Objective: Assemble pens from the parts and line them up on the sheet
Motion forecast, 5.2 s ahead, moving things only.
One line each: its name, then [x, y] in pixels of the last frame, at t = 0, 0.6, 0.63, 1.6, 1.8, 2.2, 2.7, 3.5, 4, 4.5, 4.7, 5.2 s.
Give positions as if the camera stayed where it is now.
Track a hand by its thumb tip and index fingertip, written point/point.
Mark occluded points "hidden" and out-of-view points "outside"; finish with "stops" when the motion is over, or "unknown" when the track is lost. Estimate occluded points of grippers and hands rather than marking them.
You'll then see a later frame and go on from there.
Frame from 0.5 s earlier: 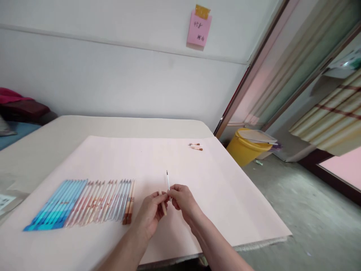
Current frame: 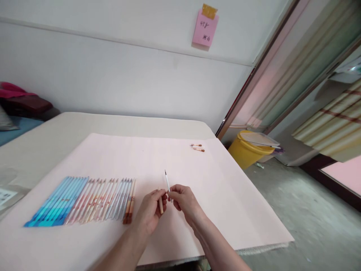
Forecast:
white pen refill: [168, 185] [160, 203] [160, 203] [159, 203] [160, 204] [156, 205] [154, 204] [154, 205] [155, 215] [155, 214] [154, 215] [155, 218]
beige pen barrel: [161, 205] [144, 188] [144, 189] [151, 191] [155, 195] [152, 196] [149, 193] [151, 194] [153, 203] [153, 201] [152, 201] [153, 204]
beige pen section with brown end: [199, 150] [199, 150] [199, 150] [199, 150] [199, 150] [199, 150] [199, 150] [171, 179] [168, 190] stops
left hand: [166, 190]/[166, 192] [146, 177]/[143, 178] [146, 177]/[143, 178] [154, 180]/[151, 183] [159, 183]/[157, 188] [157, 184]/[155, 185] [153, 180]/[152, 181] [155, 181]/[154, 183] [160, 187]/[160, 188] [160, 186]/[159, 188] [158, 185]/[158, 187] [161, 189]/[160, 189]
right hand: [171, 195]/[171, 195] [173, 215]/[170, 216] [172, 215]/[169, 216] [165, 211]/[163, 212] [164, 208]/[164, 204] [161, 211]/[163, 207] [199, 156]/[198, 154] [177, 182]/[173, 183] [175, 191]/[170, 194] [173, 192]/[168, 194] [174, 192]/[169, 194] [179, 192]/[173, 192]

